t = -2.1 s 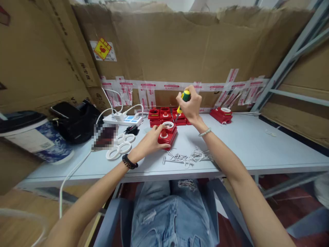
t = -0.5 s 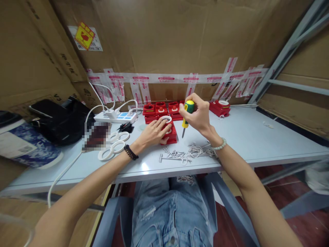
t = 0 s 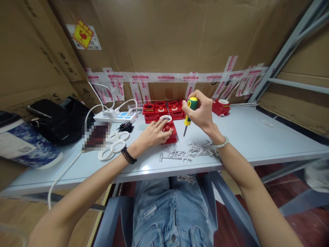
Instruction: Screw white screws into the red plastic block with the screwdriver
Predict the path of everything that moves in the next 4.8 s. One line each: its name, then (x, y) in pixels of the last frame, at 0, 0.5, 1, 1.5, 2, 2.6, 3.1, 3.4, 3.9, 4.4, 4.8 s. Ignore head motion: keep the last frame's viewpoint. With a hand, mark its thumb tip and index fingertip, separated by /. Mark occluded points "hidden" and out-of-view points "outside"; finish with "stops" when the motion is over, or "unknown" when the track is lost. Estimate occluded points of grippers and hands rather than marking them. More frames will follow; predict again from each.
green and yellow screwdriver: (189, 115) (194, 118) (193, 121) (194, 115) (186, 106) (181, 107) (174, 110) (175, 111) (178, 110) (177, 110) (174, 110)
left hand: (166, 134)/(170, 131) (167, 134)/(173, 126) (167, 135)/(168, 118) (167, 135)/(169, 120) (168, 135)/(169, 121) (168, 135)/(169, 122) (168, 135)/(169, 122) (168, 135)/(169, 122) (167, 135)/(170, 123) (168, 136)/(170, 126) (168, 136)/(170, 127)
right hand: (184, 103)/(190, 104) (189, 107)/(195, 107) (188, 111)/(193, 110) (190, 101)/(196, 103) (181, 88)/(185, 91) (175, 93)/(177, 92) (169, 99)/(166, 98) (167, 100)/(167, 98) (173, 97)/(170, 95) (169, 102)/(169, 96) (169, 104)/(166, 96)

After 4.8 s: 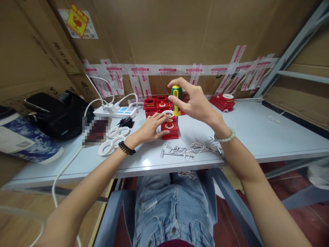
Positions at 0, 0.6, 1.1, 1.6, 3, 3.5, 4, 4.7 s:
green and yellow screwdriver: (177, 104) (176, 104) (180, 104) (186, 104) (178, 101) (176, 102) (179, 104) (179, 107)
left hand: (170, 132)/(172, 122) (170, 132)/(172, 122) (170, 132)/(172, 123) (169, 131)/(173, 122) (181, 116)/(175, 106) (180, 111)/(178, 108) (185, 112)/(181, 110) (183, 116)/(181, 115)
right hand: (171, 97)/(168, 89) (166, 88)/(172, 90) (173, 89)/(172, 87) (184, 86)/(182, 85) (166, 91)/(173, 92) (173, 96)/(170, 88) (174, 96)/(170, 89) (168, 95)/(169, 96)

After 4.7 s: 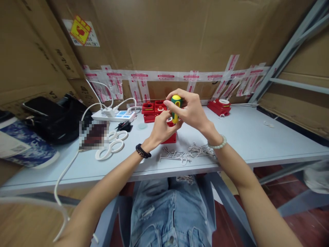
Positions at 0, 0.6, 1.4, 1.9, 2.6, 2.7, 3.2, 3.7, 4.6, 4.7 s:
green and yellow screwdriver: (175, 112) (175, 111) (174, 110) (175, 110) (175, 110) (174, 111) (172, 112) (186, 99) (169, 122) (173, 116)
left hand: (180, 121)/(178, 119) (177, 118)/(174, 120) (179, 117)/(172, 116) (180, 119)/(176, 115) (177, 119)/(173, 117) (179, 119)/(171, 119) (169, 132)/(172, 117) (169, 134)/(170, 120) (163, 128)/(165, 120) (160, 122)/(162, 116)
right hand: (165, 101)/(167, 101) (169, 101)/(165, 97) (163, 101)/(171, 94) (167, 106)/(168, 97) (166, 104)/(169, 94) (164, 104)/(169, 93) (172, 109)/(169, 96) (186, 91)/(186, 76) (165, 119)/(170, 109) (171, 109)/(177, 99)

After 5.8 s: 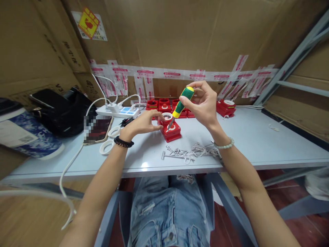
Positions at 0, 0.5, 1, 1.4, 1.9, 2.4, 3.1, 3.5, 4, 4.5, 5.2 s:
green and yellow screwdriver: (179, 107) (179, 107) (174, 108) (166, 108) (168, 108) (166, 107) (167, 108) (167, 108) (166, 108) (168, 109) (167, 111)
left hand: (163, 126)/(164, 123) (165, 130)/(167, 127) (166, 131)/(166, 127) (173, 120)/(168, 117) (173, 115)/(166, 115) (172, 113)/(165, 112) (172, 114)/(161, 112) (172, 113)/(163, 109) (171, 113)/(162, 111) (172, 115)/(165, 114) (173, 133)/(173, 113)
right hand: (180, 98)/(185, 88) (178, 99)/(184, 89) (173, 102)/(176, 90) (163, 100)/(158, 90) (168, 97)/(161, 91) (165, 100)/(161, 90) (161, 105)/(163, 91) (161, 105)/(165, 89) (164, 103)/(162, 92) (166, 102)/(161, 92) (164, 105)/(161, 94)

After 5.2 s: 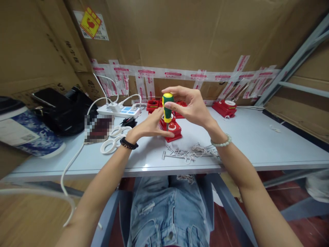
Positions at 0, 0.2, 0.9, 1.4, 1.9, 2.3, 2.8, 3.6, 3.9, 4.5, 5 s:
green and yellow screwdriver: (168, 111) (168, 111) (171, 111) (169, 112) (167, 112) (166, 111) (170, 109) (183, 104) (211, 87) (203, 118) (204, 116)
red plastic block with white ring: (171, 129) (171, 129) (171, 129) (171, 129) (171, 129) (171, 129) (172, 128) (173, 127) (173, 125) (172, 110) (172, 103)
right hand: (166, 105)/(162, 94) (158, 101)/(162, 89) (158, 102)/(166, 99) (164, 107)/(160, 105) (160, 106)/(154, 98) (156, 99)/(165, 101) (165, 94)/(172, 100) (180, 86)/(191, 94) (216, 57)/(219, 72) (177, 111)/(180, 110) (185, 116)/(181, 106)

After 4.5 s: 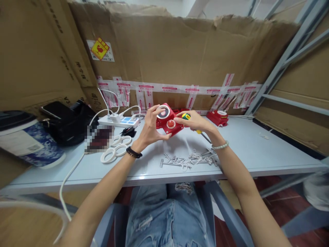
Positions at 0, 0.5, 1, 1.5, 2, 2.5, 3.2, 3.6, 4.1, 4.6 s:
green and yellow screwdriver: (196, 128) (197, 125) (190, 126) (200, 119) (206, 140) (214, 148) (228, 128) (233, 125) (232, 123) (249, 89)
red plastic block with white ring: (168, 120) (169, 114) (166, 112) (161, 117) (166, 127) stops
white plastic rod with string: hidden hidden hidden hidden hidden hidden (205, 128) (209, 139) (208, 137) (218, 87)
left hand: (170, 134)/(165, 110) (172, 133)/(165, 108) (172, 126)/(156, 104) (165, 130)/(158, 110) (162, 138)/(165, 118) stops
right hand: (173, 122)/(175, 121) (180, 125)/(177, 116) (172, 126)/(176, 117) (184, 114)/(185, 114) (201, 146)/(199, 145) (208, 153)/(206, 153) (220, 135)/(214, 134) (217, 143)/(218, 141) (219, 135)/(219, 138) (228, 90)/(222, 97)

